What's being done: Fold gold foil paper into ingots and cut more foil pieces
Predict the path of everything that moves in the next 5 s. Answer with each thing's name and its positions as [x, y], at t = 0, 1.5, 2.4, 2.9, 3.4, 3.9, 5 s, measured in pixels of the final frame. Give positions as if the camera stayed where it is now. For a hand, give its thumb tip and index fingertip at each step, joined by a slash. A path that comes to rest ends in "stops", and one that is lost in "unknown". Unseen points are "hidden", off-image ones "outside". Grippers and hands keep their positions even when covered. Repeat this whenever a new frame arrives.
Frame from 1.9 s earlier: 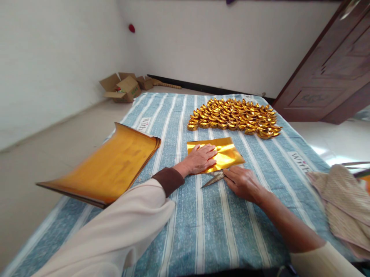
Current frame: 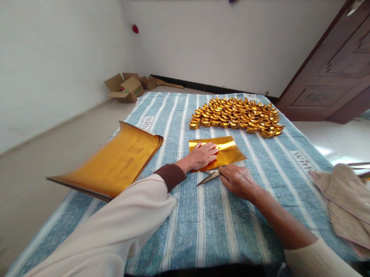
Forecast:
black-handled scissors: [217, 173] [248, 174] [295, 164] stops
gold foil sheet with white back: [217, 154] [216, 152] [213, 154] [226, 146] [240, 144] [220, 161] [217, 183]
gold foil sheet with white back: hidden hidden hidden [211, 159] [206, 149] [192, 142] [192, 142]
left hand: [216, 157]/[220, 152] [215, 155]/[218, 152] [214, 158]/[214, 155] [198, 154]/[201, 144] [207, 172]/[205, 162] [204, 162]/[201, 146] [201, 192]/[202, 191]
right hand: [221, 174]/[222, 177] [251, 179]/[247, 174] [259, 165]/[259, 158] [247, 157]/[241, 157] [259, 158]/[253, 156] [244, 166]/[240, 164] [231, 189]/[226, 187]

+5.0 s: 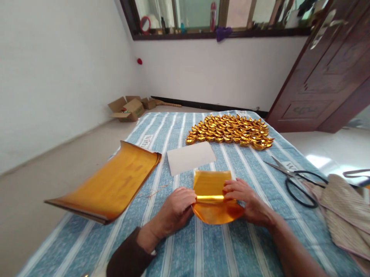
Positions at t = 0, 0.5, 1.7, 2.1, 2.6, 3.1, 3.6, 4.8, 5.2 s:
gold foil sheet with white back: [215, 198] [216, 186] [212, 186] [212, 186] [212, 186] [212, 186] [212, 187] [214, 185] [214, 185]
left hand: [199, 208]/[200, 207] [196, 193]/[197, 186] [226, 218]/[225, 191] [226, 216]/[224, 190] [227, 216]/[225, 190] [226, 215]/[224, 190] [226, 216]/[224, 190] [218, 200]/[221, 182] [216, 198]/[218, 181]
right hand: [230, 204]/[224, 202] [230, 192]/[227, 195] [229, 186]/[227, 186] [226, 186]/[224, 178] [225, 186]/[224, 178] [226, 187]/[224, 180] [226, 187]/[225, 181] [222, 196]/[222, 182] [225, 196]/[225, 182]

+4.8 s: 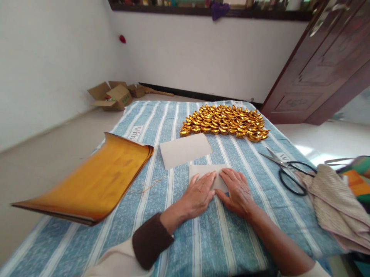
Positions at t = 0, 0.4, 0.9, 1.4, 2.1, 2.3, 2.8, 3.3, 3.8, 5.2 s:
black-handled scissors: [286, 166] [286, 166] [286, 166] [286, 166] [283, 164] [281, 164] [257, 172] [255, 175] [251, 177] [253, 165]
gold foil sheet with white back: [209, 178] [210, 178] [211, 178] [210, 177] [210, 172] [210, 172] [210, 172] [210, 172] [210, 171] [213, 164]
left hand: [214, 193]/[217, 175] [212, 191]/[214, 174] [203, 191]/[206, 176] [193, 193]/[198, 177] [197, 186]/[202, 174] [196, 186]/[201, 173] [196, 185]/[203, 175] [196, 186]/[203, 176] [198, 184]/[203, 174] [217, 177]/[223, 169]
right hand: [218, 189]/[218, 175] [221, 189]/[221, 175] [228, 188]/[225, 177] [234, 188]/[229, 179] [278, 170]/[282, 171] [278, 169]/[280, 171] [269, 184]/[269, 185] [267, 186]/[265, 185] [263, 187]/[261, 187] [263, 174]/[261, 174]

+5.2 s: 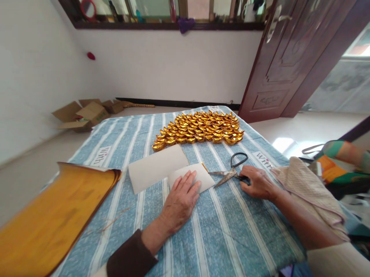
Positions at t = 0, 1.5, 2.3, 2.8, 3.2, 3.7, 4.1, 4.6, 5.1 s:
black-handled scissors: [233, 172] [227, 177] [228, 180] [229, 182] [232, 185] [228, 185] [228, 187] [225, 188] [225, 192]
left hand: [195, 194]/[201, 184] [201, 191]/[202, 179] [206, 189]/[205, 175] [206, 189]/[206, 176] [207, 190]/[206, 176] [207, 189]/[206, 175] [207, 189]/[207, 176] [208, 188]/[208, 176] [206, 186]/[206, 174]
right hand: [243, 181]/[241, 181] [233, 184]/[237, 186] [234, 185]/[239, 190] [235, 188]/[241, 193] [240, 191]/[246, 198] [235, 190]/[241, 197] [234, 192]/[240, 200] [231, 191]/[236, 199] [232, 196]/[238, 203]

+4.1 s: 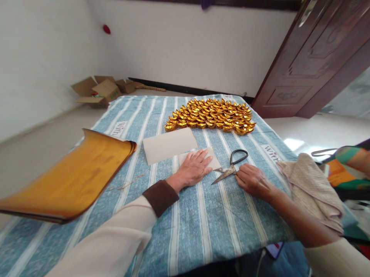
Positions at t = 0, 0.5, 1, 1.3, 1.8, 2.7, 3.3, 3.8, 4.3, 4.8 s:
black-handled scissors: [231, 169] [229, 169] [228, 173] [228, 173] [222, 171] [217, 172] [218, 175] [214, 175] [213, 177] [212, 178]
right hand: [236, 175]/[241, 183] [233, 174]/[237, 181] [234, 178]/[238, 185] [234, 178]/[238, 185] [229, 176]/[233, 183] [224, 177]/[229, 185] [224, 180]/[229, 189] [222, 181]/[227, 190] stops

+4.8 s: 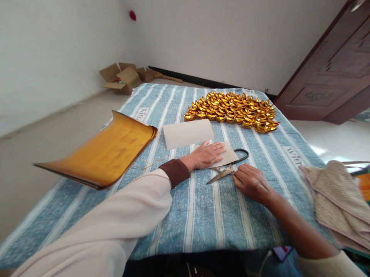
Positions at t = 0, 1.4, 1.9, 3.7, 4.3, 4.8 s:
black-handled scissors: [229, 169] [224, 169] [247, 173] [276, 157] stops
right hand: [234, 175]/[238, 183] [230, 175]/[234, 183] [253, 180]/[255, 187] [229, 147]/[234, 150] [228, 147]/[233, 148] [226, 147]/[229, 147]

